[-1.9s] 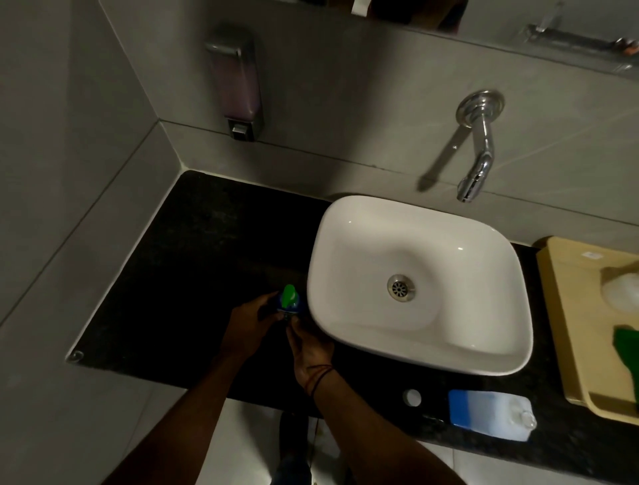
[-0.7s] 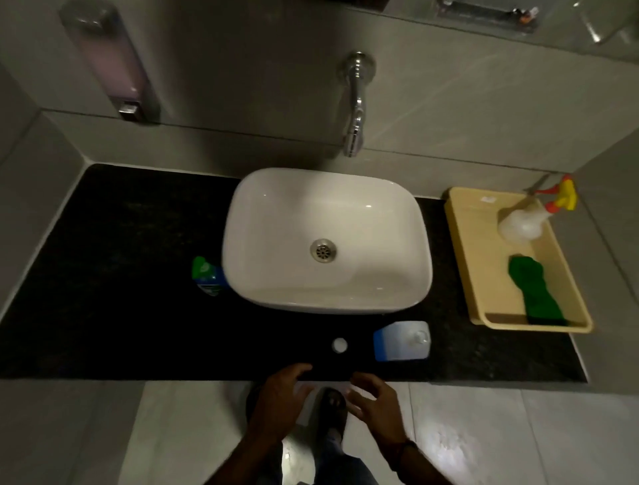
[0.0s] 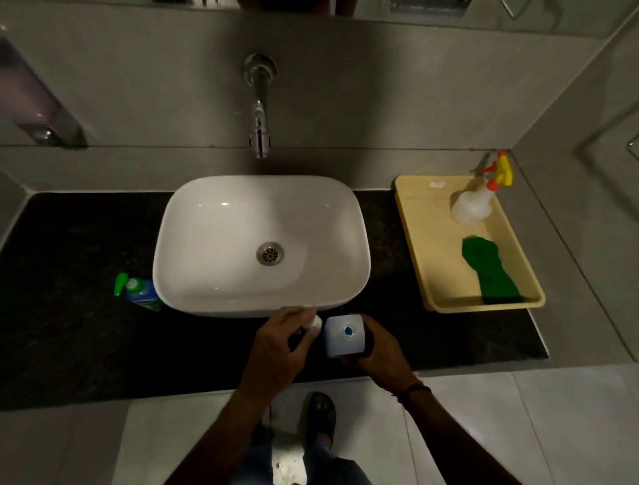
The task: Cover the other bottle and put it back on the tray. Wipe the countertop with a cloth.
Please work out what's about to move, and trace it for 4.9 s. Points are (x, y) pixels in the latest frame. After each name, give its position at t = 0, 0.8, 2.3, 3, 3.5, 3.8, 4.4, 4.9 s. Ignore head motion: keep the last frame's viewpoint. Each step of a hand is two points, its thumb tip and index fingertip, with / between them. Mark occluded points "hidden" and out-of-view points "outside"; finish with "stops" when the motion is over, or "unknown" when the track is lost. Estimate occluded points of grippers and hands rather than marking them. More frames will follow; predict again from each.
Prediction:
translucent rectangular bottle of blue liquid: (344, 337) (351, 336) (353, 338) (348, 338) (382, 341) (471, 263) (432, 185) (419, 181)
small white bottle cap: (313, 322) (353, 333) hidden (353, 330) (391, 328) (491, 245) (445, 165) (428, 160)
left hand: (315, 327)/(313, 307) (358, 344)/(366, 317) (362, 343)/(367, 318) (353, 342)/(348, 312) (374, 297)/(379, 281) (423, 232)/(416, 212) (414, 214)/(404, 194) (415, 214)/(402, 194)
right hand: (340, 357)/(350, 320) (346, 350)/(351, 319) (356, 344)/(360, 328) (331, 363)/(354, 322) (360, 358)/(393, 339) (442, 280)/(480, 265) (416, 197)/(437, 188) (411, 199)/(422, 190)

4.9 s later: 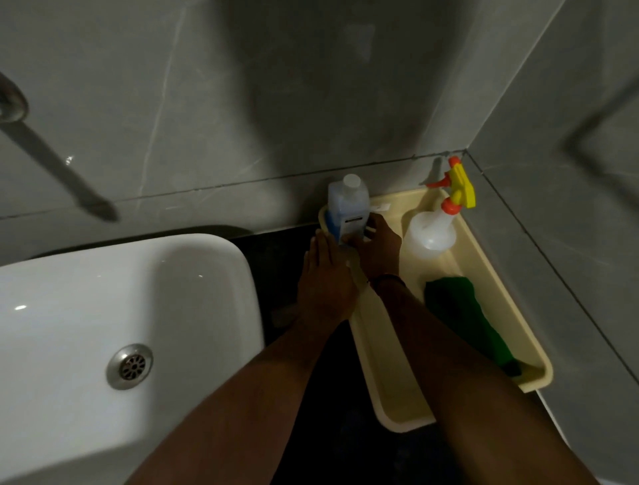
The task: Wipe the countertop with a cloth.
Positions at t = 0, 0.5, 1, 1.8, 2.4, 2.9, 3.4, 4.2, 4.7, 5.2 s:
green cloth: (469, 320) (491, 335) (443, 289) (317, 441) (290, 461) outside (353, 439) outside (243, 465) outside
left hand: (347, 263)/(326, 235) (348, 271)/(328, 242) (387, 366)/(358, 328) outside outside outside outside outside outside outside
right hand: (344, 237)/(358, 220) (422, 290)/(431, 276) (453, 314)/(442, 283) outside/(283, 466) outside/(241, 482) outside outside/(301, 462) outside outside outside

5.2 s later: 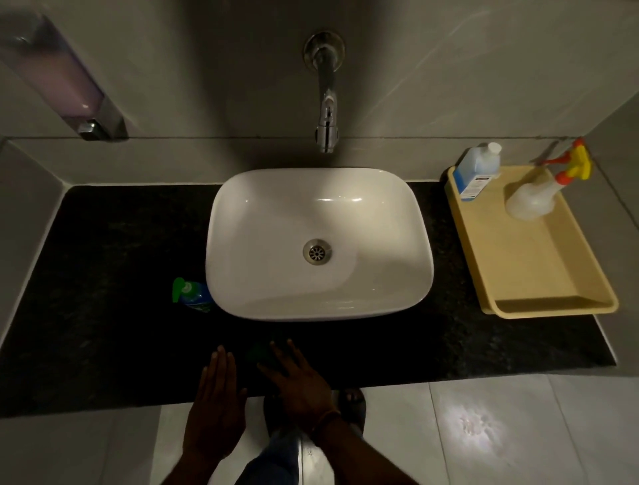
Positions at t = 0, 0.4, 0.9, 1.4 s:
green cloth: (263, 355) (496, 325) (562, 249) (546, 251)
left hand: (243, 387)/(228, 359) (395, 393)/(391, 357) (506, 286)/(491, 253) (508, 286)/(488, 252)
right hand: (284, 399)/(260, 368) (495, 374)/(480, 329) (568, 278)/(559, 250) (537, 267)/(544, 242)

